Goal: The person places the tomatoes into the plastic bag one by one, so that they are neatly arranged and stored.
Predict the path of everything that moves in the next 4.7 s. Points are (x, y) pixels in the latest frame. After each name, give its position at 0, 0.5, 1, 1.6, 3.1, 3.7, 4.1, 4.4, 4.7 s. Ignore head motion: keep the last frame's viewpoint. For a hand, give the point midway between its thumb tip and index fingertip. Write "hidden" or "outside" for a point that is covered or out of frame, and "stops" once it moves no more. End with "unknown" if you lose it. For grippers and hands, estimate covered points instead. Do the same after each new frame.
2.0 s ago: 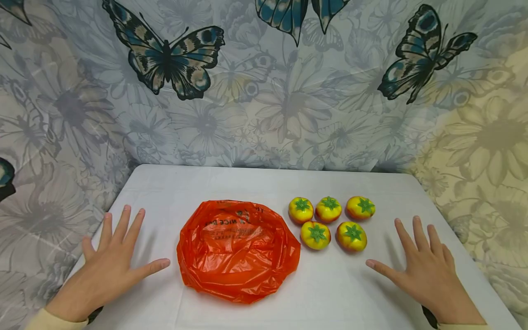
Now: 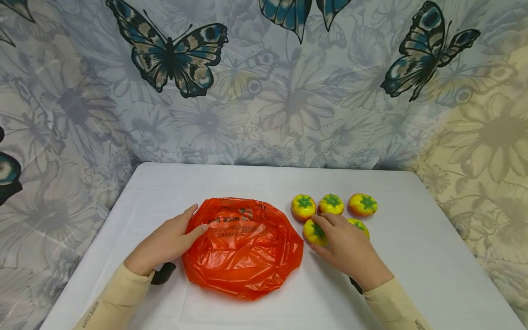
yellow-red tomato: (317, 232) (317, 232) (310, 221) (273, 211) (220, 221) stops
right hand: (320, 234) (321, 234) (314, 224) (275, 213) (222, 222) (220, 222) (226, 217) (255, 216) (308, 221)

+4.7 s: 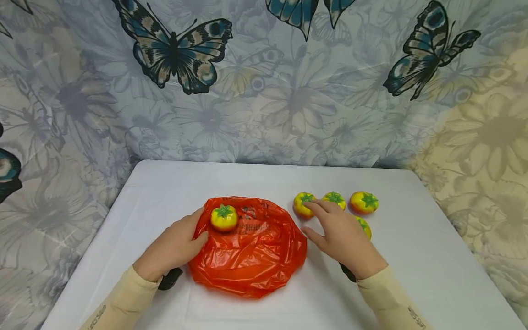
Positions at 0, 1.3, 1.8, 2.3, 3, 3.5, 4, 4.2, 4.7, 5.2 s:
yellow-red tomato: (357, 231) (354, 229) (350, 224) (325, 208) (273, 206) (257, 210) (253, 215) stops
right hand: (312, 219) (356, 229) (350, 222) (325, 207) (273, 205) (255, 211) (251, 214) stops

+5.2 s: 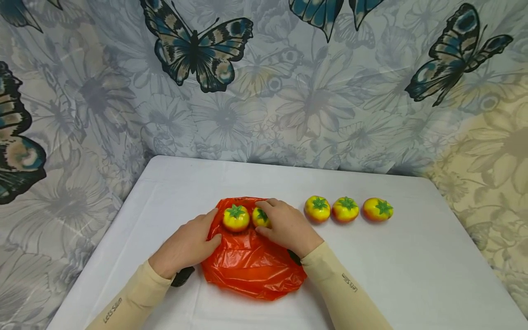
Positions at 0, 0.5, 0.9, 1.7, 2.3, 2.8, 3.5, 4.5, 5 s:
yellow-red tomato: (378, 210) (378, 210) (378, 210) (378, 210) (377, 210) (376, 209) (374, 205) (310, 215) (259, 232)
right hand: (263, 218) (275, 212) (341, 202) (383, 205) (380, 208) (381, 208) (377, 204) (312, 217) (259, 234)

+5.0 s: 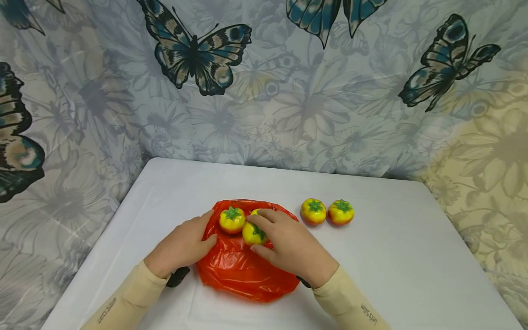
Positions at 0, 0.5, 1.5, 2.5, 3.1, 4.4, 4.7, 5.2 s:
yellow-red tomato: (256, 233) (230, 250) (226, 258) (230, 259) stops
right hand: (256, 235) (230, 251) (225, 260) (234, 257) (309, 214) (312, 210) stops

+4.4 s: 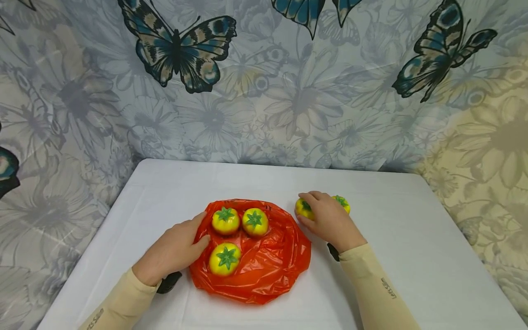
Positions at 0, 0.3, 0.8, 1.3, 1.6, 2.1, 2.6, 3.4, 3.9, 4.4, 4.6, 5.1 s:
yellow-red tomato: (307, 209) (308, 208) (305, 205) (291, 214) (277, 224) (262, 241) (253, 256) (252, 265) stops
right hand: (306, 207) (307, 207) (305, 205) (289, 216) (275, 227) (259, 244) (252, 261) (251, 270) (250, 272) (274, 236) (300, 211) (335, 198)

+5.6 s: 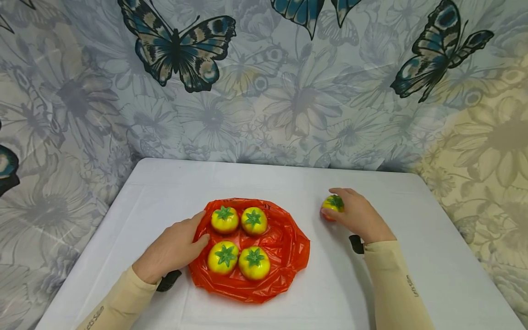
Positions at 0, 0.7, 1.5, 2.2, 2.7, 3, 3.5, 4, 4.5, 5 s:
yellow-red tomato: (333, 207) (332, 207) (321, 206) (300, 212) (288, 220) (284, 224) (277, 229) (274, 232) stops
right hand: (334, 201) (332, 203) (320, 202) (299, 211) (285, 220) (281, 224) (273, 229) (271, 232) (270, 234) (270, 237)

